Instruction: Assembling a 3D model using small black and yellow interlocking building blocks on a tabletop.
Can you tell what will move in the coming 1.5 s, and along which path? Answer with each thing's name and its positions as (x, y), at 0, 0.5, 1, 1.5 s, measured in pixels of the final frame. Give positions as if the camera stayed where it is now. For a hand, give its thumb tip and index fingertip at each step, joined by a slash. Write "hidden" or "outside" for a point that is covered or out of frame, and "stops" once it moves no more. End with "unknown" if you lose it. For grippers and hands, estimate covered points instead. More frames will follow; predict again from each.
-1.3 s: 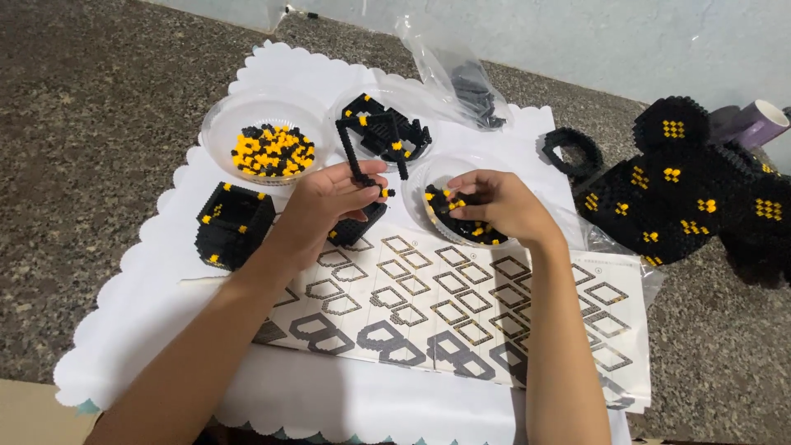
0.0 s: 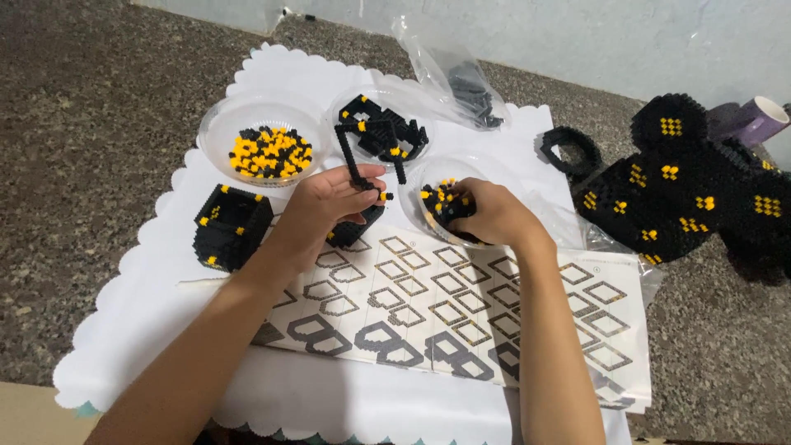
right hand: (449, 226)/(454, 193) (476, 178)/(459, 183) (483, 175)/(465, 172) (463, 237)/(457, 209)

